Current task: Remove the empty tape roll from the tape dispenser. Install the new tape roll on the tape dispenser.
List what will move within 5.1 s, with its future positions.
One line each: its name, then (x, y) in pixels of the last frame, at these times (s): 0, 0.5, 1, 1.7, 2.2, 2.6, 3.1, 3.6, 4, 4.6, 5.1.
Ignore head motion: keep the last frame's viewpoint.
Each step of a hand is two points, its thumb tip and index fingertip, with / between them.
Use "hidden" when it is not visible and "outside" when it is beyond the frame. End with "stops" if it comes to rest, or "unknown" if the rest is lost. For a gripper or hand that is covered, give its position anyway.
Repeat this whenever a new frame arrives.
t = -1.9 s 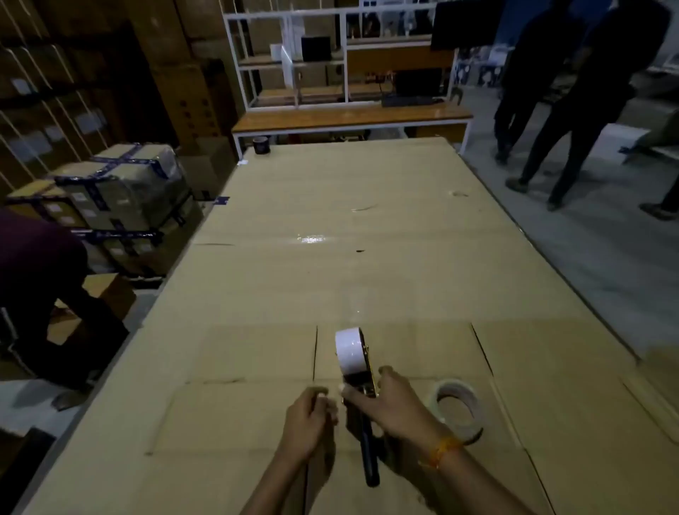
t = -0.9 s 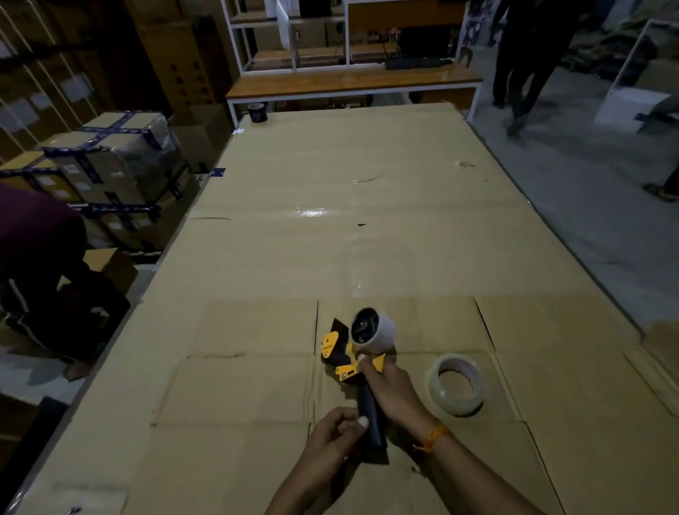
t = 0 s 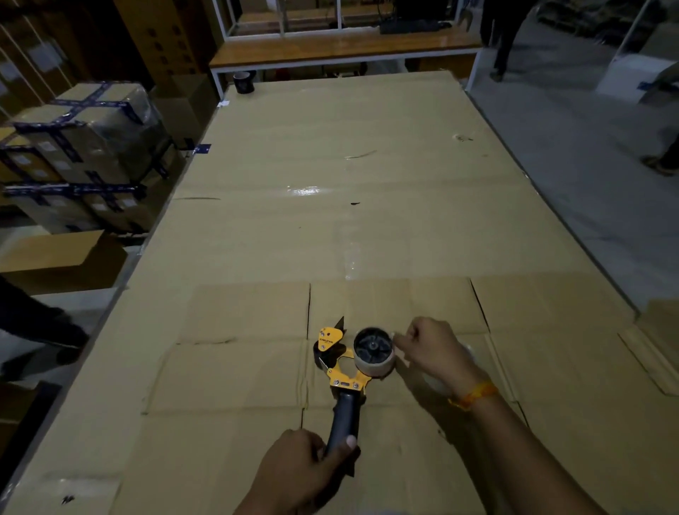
yellow and black tape dispenser: (346, 379) (348, 389) (350, 394) (349, 394) (348, 395) (346, 396) (345, 398) (346, 394) (352, 386) (355, 380) (353, 380)
empty cardboard tape core: (375, 353) (375, 353) (377, 353) (377, 353) (380, 355) (378, 354) (377, 351) (377, 344) (393, 329) (507, 381) (507, 422)
left hand: (353, 432)/(314, 474) (356, 353)/(352, 372) (357, 357)/(361, 362) (362, 360)/(365, 365) (360, 360)/(364, 366) (363, 359)/(367, 364) (368, 359)/(364, 362) (371, 357)/(368, 360) (389, 326)/(384, 339) (343, 403)/(345, 401) (355, 411)/(357, 410)
right hand: (392, 334)/(410, 347) (380, 336)/(389, 343) (385, 347)/(395, 343) (383, 350)/(398, 344) (385, 352)/(400, 347) (382, 349)/(395, 339) (387, 340)/(396, 329) (384, 340)/(393, 324) (399, 326)/(403, 323) (516, 384)/(527, 382) (490, 403)/(520, 384)

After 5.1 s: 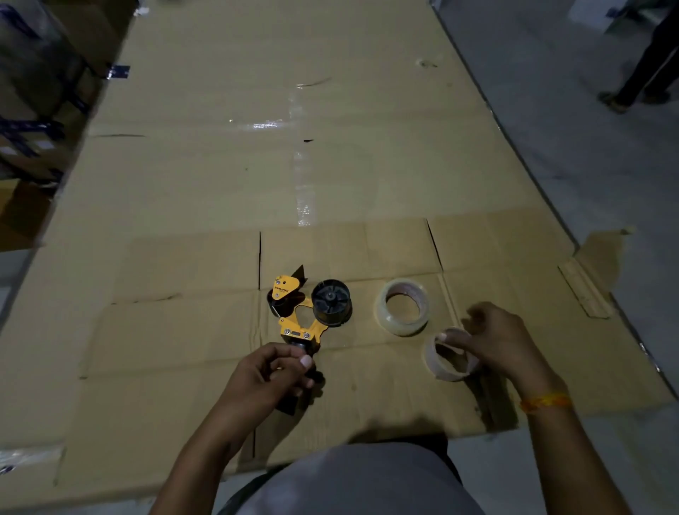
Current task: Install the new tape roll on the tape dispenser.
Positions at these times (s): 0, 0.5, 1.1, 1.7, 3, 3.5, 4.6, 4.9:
full roll of clear tape: (403, 307) (397, 301) (342, 292) (313, 288) (320, 300) (318, 300) (319, 309) (317, 306)
left hand: (303, 360)/(306, 357) (297, 373)/(298, 368) (286, 372)/(288, 366) (282, 382)/(277, 369) (322, 356)/(264, 309) (314, 369)/(284, 345) (286, 346)/(258, 347) (313, 393)/(280, 388)
right hand: (438, 339)/(467, 319) (375, 323)/(422, 260) (330, 323)/(372, 241) (298, 309)/(344, 247) (309, 325)/(338, 276) (300, 313)/(334, 270) (309, 324)/(326, 276) (317, 325)/(318, 272)

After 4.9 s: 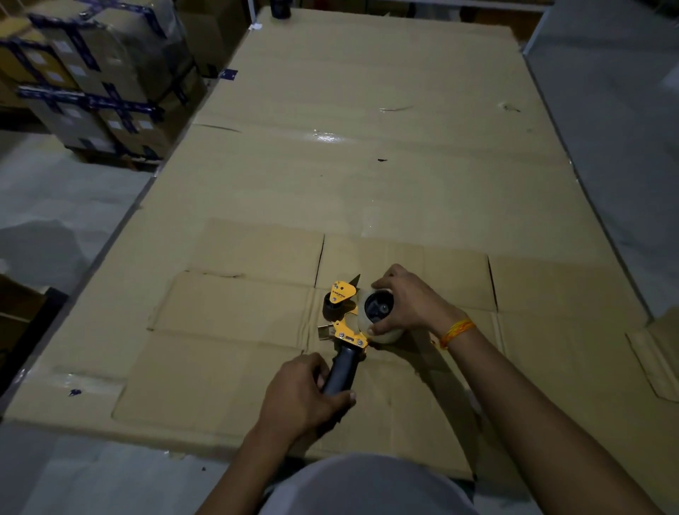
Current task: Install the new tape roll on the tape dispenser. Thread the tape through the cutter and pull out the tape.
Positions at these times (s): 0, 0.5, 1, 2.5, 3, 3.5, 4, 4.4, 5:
yellow and black tape dispenser: (349, 333) (349, 335) (347, 335) (345, 331) (342, 310) (361, 309) (369, 315) (368, 323) (367, 337)
full roll of clear tape: (381, 312) (381, 317) hidden (370, 322) (366, 306) hidden hidden hidden hidden
left hand: (356, 396)/(324, 383) (354, 399)/(319, 392) (352, 397)/(319, 389) (356, 384)/(345, 374) (355, 359)/(339, 343) (378, 342)/(379, 352) (382, 350)/(386, 360) (382, 358)/(384, 372) (383, 384)/(378, 391)
right hand: (369, 332)/(376, 283) (390, 335)/(364, 292) (348, 320)/(356, 305) (317, 309)/(315, 305) (338, 278)/(342, 271) (366, 268)/(368, 263) (380, 258)/(383, 258) (382, 252)/(387, 251) (373, 272)/(377, 267)

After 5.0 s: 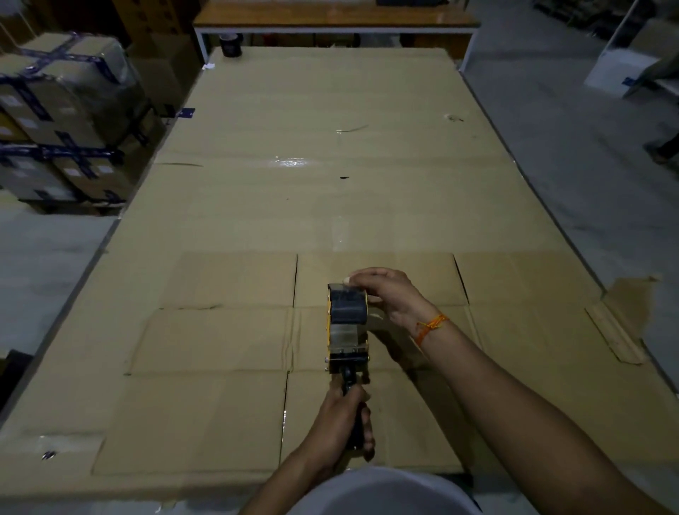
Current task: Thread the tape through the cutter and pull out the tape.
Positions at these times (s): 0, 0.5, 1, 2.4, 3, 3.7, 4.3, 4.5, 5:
yellow and black tape dispenser: (348, 346) (349, 347) (345, 338) (361, 350) (359, 348) (352, 339) (352, 320) (349, 311) (355, 299)
full roll of clear tape: hidden hidden hidden hidden hidden hidden hidden (370, 275) (364, 251)
left hand: (368, 390)/(365, 397) (369, 387)/(363, 386) (342, 345)/(320, 344) (390, 389)/(353, 427) (388, 398)/(388, 424) (361, 386)/(370, 413) (364, 376)/(376, 373) (349, 362)/(372, 370) (336, 380)/(346, 397)
right hand: (345, 283)/(349, 278) (346, 291)/(341, 273) (346, 283)/(344, 278) (344, 296)/(334, 283) (341, 285)/(331, 270) (387, 324)/(390, 352) (341, 341)/(312, 348) (333, 337)/(313, 337) (353, 320)/(350, 324)

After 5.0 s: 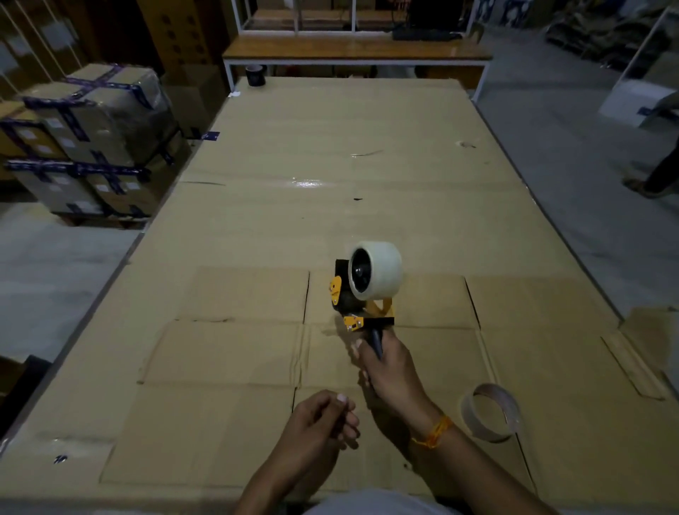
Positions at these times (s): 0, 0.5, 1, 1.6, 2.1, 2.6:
yellow and black tape dispenser: (364, 316) (354, 297) (360, 289) (351, 337) (354, 346) (345, 345)
full roll of clear tape: (375, 270) (348, 252) (357, 242) (340, 296) (359, 304) (344, 305)
left hand: (343, 398)/(352, 416) (331, 359)/(353, 371) (327, 289)/(333, 296) (322, 304)/(327, 303) (332, 301)/(337, 302) (333, 300)/(337, 299)
right hand: (362, 338)/(359, 342) (349, 319)/(352, 321) (355, 314)/(359, 322) (349, 364)/(350, 361) (344, 367)/(347, 367) (331, 370)/(343, 388)

